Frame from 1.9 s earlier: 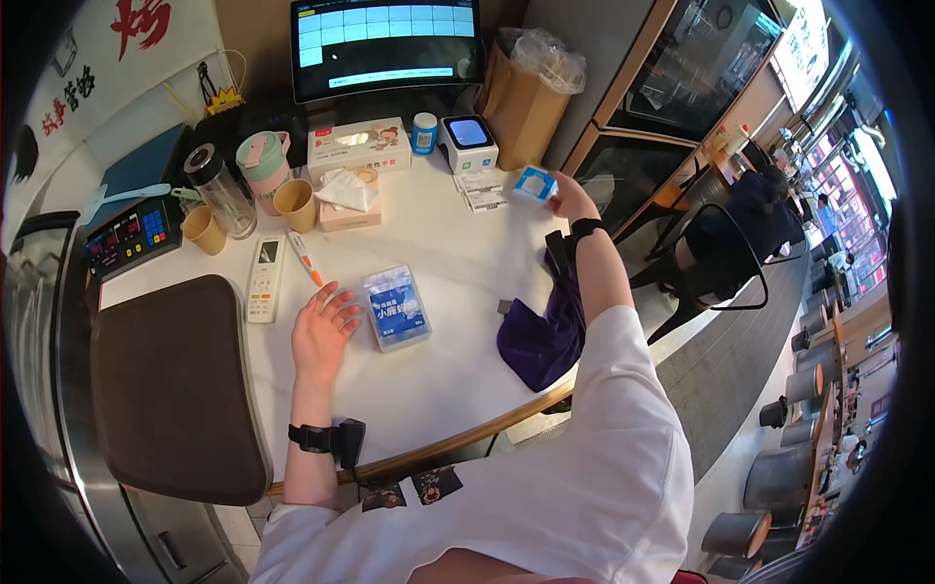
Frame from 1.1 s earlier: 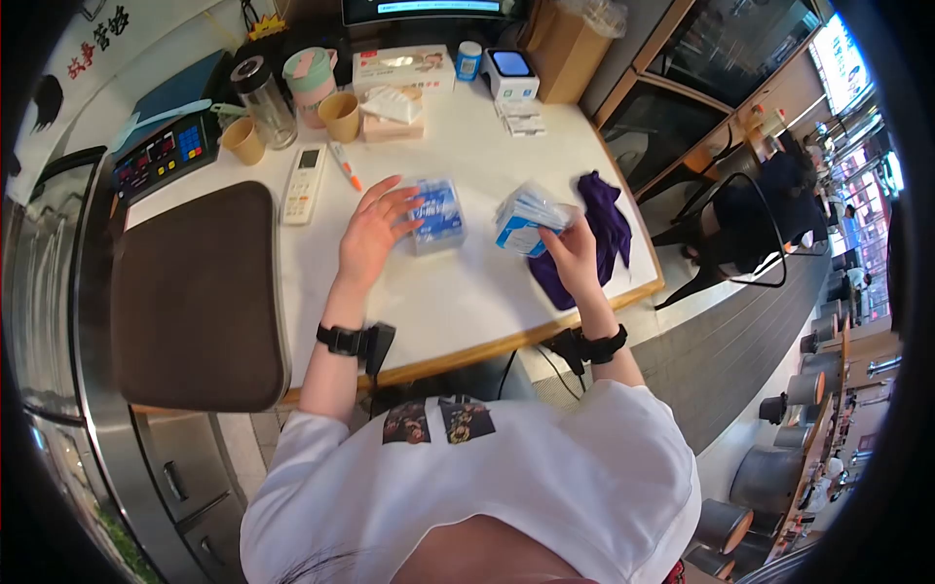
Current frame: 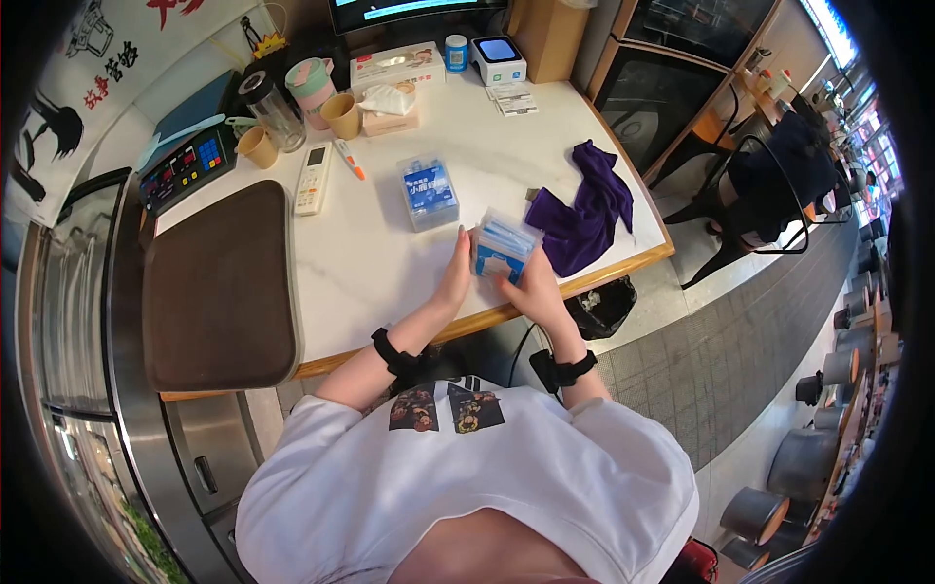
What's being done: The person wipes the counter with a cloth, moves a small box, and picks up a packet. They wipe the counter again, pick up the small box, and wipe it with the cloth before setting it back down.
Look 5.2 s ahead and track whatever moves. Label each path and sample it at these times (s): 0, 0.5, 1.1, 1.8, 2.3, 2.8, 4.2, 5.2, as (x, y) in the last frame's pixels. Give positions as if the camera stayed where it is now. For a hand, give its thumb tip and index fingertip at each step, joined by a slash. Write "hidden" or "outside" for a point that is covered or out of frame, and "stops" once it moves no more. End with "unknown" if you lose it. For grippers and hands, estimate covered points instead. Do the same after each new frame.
stack of blue and white packets: (503, 248) (565, 148) (550, 93) stops
clear plastic box with blue label: (430, 194) (430, 194) (430, 194) (430, 194) (429, 183) (414, 291) (338, 301) (339, 301)
purple cloth: (581, 216) (581, 216) (581, 216) (553, 235) (527, 280) (623, 221) (481, 220) (509, 231)
left hand: (461, 232)/(481, 229) (405, 188)/(464, 196) (313, 186)/(346, 168) (394, 187)/(378, 168) (449, 209)/(410, 158) (417, 331)/(385, 267) (354, 322)/(295, 308) (349, 320)/(302, 306)
right hand: (502, 274)/(517, 233) (568, 171)/(584, 149) (555, 103)/(571, 97) (528, 237)/(548, 202) (527, 259)/(510, 243) (606, 197)/(617, 177) (493, 218)/(478, 197) (487, 228)/(480, 205)

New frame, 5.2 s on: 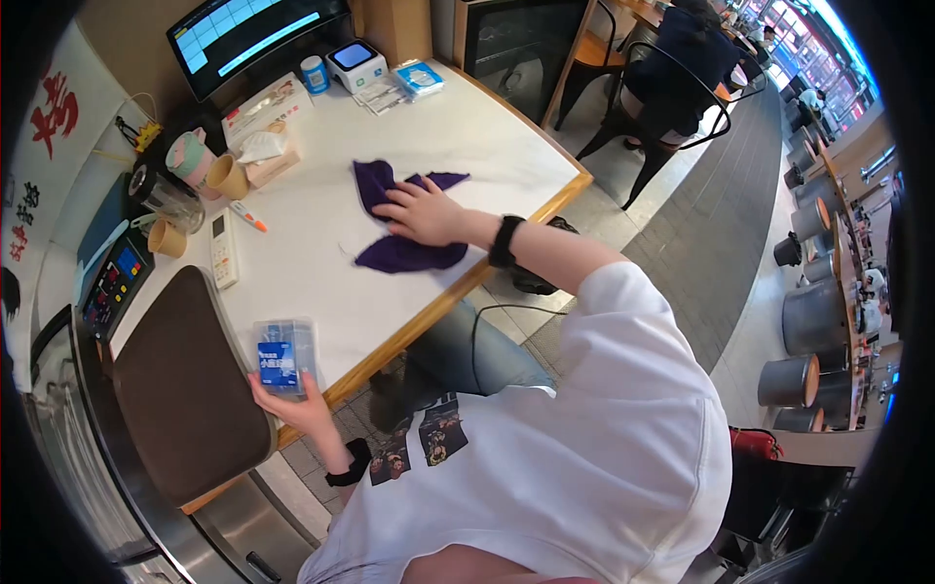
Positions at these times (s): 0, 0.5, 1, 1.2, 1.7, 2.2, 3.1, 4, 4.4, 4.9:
clear plastic box with blue label: (283, 356) (287, 351) (348, 290) (370, 291) (352, 302) (350, 296) (377, 298) (353, 311) hidden hidden
purple cloth: (408, 225) (572, 193) (572, 237) (513, 211) (341, 257) (397, 240) (390, 241) (322, 286) (339, 291) (357, 279)
left hand: (298, 371)/(250, 374) (306, 368)/(251, 367) (371, 309)/(305, 301) (392, 309)/(334, 290) (384, 307)/(317, 294) (379, 320)/(309, 307) (377, 317)/(334, 293) (372, 309)/(323, 293) (374, 306)/(329, 294) (376, 307)/(343, 291)
right hand: (392, 230)/(378, 210) (578, 159)/(577, 148) (588, 216)/(589, 208) (519, 213)/(523, 191) (364, 259)/(356, 246) (405, 219)/(391, 218) (416, 251)/(399, 209) (325, 327)/(304, 303) (323, 327)/(304, 298) (341, 323)/(339, 300)

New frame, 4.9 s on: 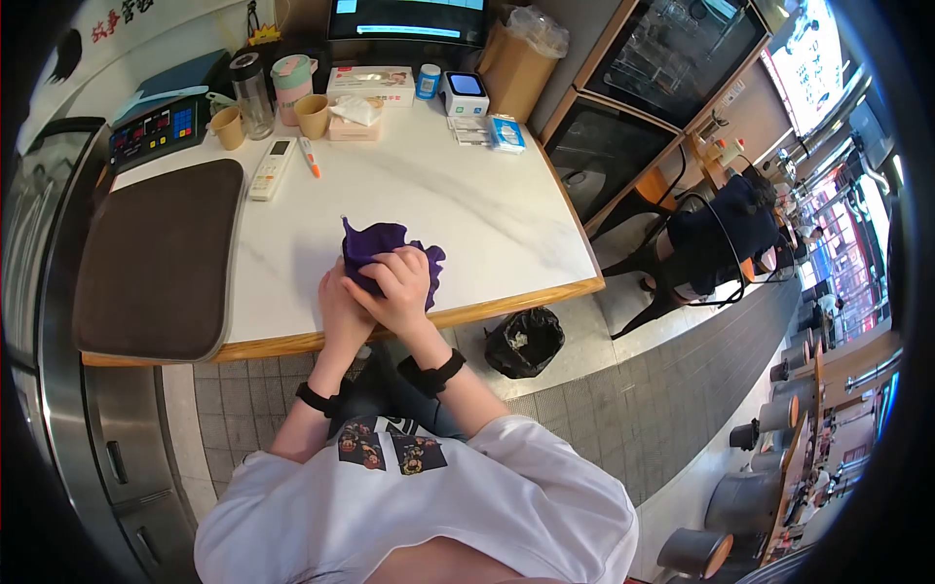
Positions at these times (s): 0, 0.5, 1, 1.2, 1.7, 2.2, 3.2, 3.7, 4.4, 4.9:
clear plastic box with blue label: hidden hidden hidden (367, 272) (359, 274) (367, 263) (369, 270) (356, 259) (349, 260) (327, 275)
purple cloth: (389, 253) (380, 251) (384, 259) (389, 257) (371, 251) (385, 258) (421, 258) (419, 260) (421, 266) (418, 270)
left hand: (379, 292)/(360, 262) (380, 286)/(359, 261) (375, 287)/(349, 256) (385, 290)/(349, 253) (384, 291)/(345, 254) (385, 291)/(350, 257) (369, 290)/(334, 261) (366, 291)/(317, 253) (359, 290)/(318, 252) (307, 293)/(280, 264)
right hand: (353, 281)/(364, 260) (352, 279)/(359, 255) (361, 293)/(360, 278) (378, 289)/(380, 260) (359, 287)/(352, 258) (374, 229)/(358, 221) (385, 272)/(407, 220) (383, 270)/(395, 225) (365, 291)/(378, 236) (345, 323)/(352, 241)

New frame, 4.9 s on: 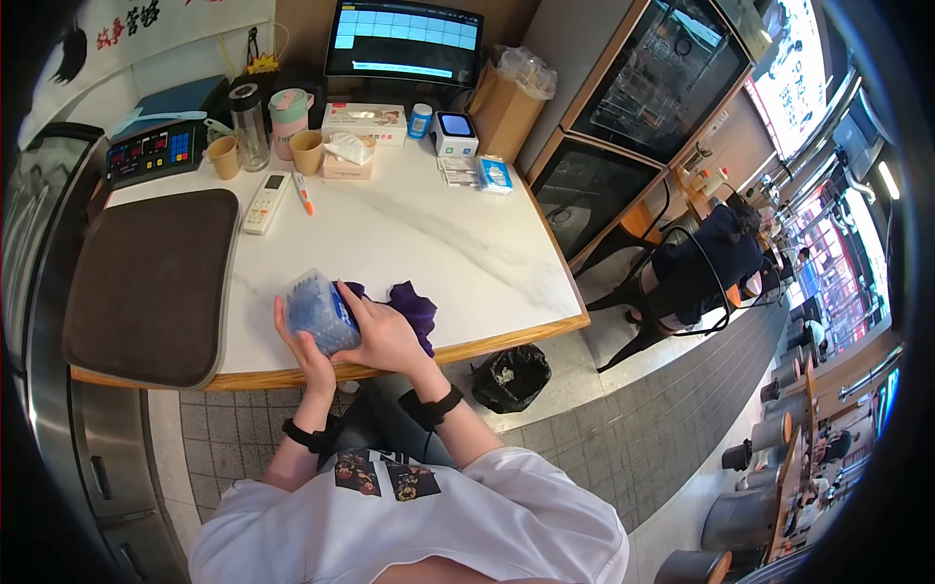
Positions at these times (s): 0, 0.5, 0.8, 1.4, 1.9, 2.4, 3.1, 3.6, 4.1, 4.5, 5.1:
clear plastic box with blue label: (321, 312) (323, 305) (322, 304) (340, 303) (346, 311) (341, 306) (331, 301) stops
left hand: (302, 329)/(275, 299) (338, 330)/(281, 299) (336, 321)/(281, 290) (351, 329)/(304, 291) (354, 329)/(318, 292) (347, 327)/(305, 289) outside outside unknown
right hand: (337, 359)/(346, 281) (359, 324)/(356, 280) (355, 328)/(350, 285) (378, 282)/(374, 265) (376, 303)/(368, 274) (370, 288)/(376, 270) (363, 284)/(365, 268) (361, 288)/(363, 271) (358, 290)/(360, 272) (360, 292)/(362, 274) (358, 306)/(345, 286)

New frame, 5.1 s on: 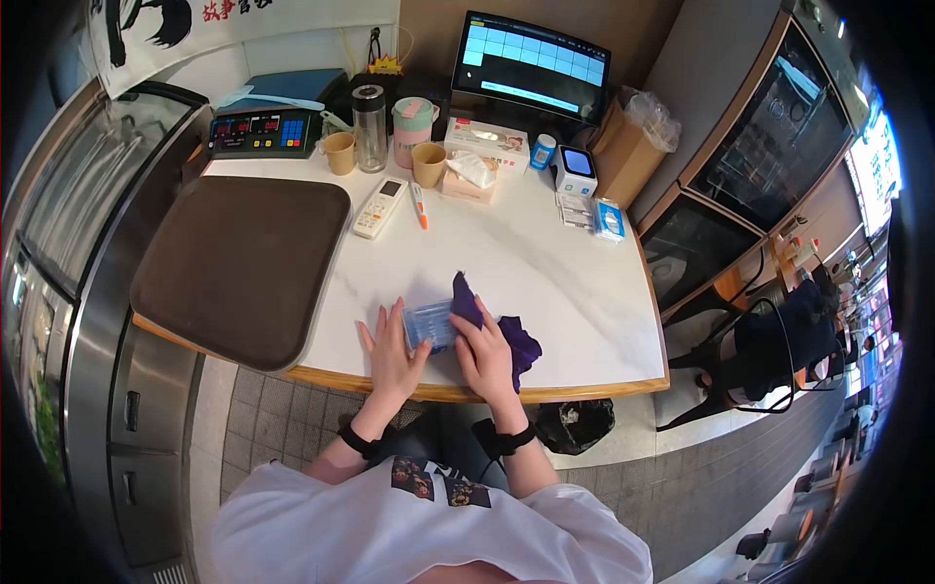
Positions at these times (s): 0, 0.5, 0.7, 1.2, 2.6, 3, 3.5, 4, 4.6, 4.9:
left hand: (431, 342)/(394, 302) (437, 365)/(422, 319) (439, 372)/(430, 334) (442, 358)/(393, 304) (440, 358)/(394, 310) (438, 351)/(396, 305) (440, 366)/(405, 310) (432, 359)/(387, 302) (428, 350)/(388, 304) (425, 354)/(395, 303)
right hand: (463, 337)/(455, 315) (446, 366)/(436, 333) (446, 354)/(446, 314) (463, 334)/(474, 303) (458, 343)/(449, 323) (470, 339)/(463, 319) (462, 323)/(477, 294) (461, 336)/(466, 299) (459, 323)/(465, 317) (465, 331)/(468, 303)

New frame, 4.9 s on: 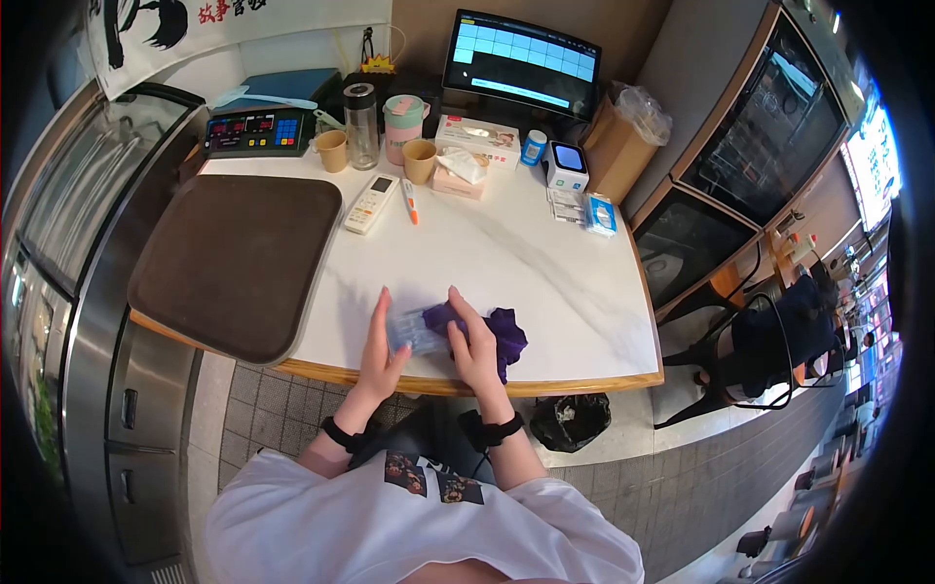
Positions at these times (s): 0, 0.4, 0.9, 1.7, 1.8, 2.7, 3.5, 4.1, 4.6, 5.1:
clear plastic box with blue label: (416, 331) (415, 328) (424, 324) (425, 327) (422, 326) (416, 319) (426, 312) (418, 322) (423, 328) (414, 324)
left hand: (412, 345)/(383, 295) (409, 341)/(374, 295) (420, 352)/(404, 308) (428, 357)/(391, 302) (428, 355)/(385, 298) (428, 347)/(383, 294) (419, 346)/(380, 295) (426, 352)/(385, 302) (428, 368)/(391, 313) (407, 341)/(375, 299)
right hand: (452, 323)/(455, 295) (452, 310)/(451, 290) (466, 305)/(456, 293) (460, 314)/(456, 293) (457, 316)/(453, 295) (434, 321)/(437, 290) (408, 357)/(400, 328) (448, 313)/(471, 281) (454, 314)/(468, 281) (442, 314)/(461, 306)

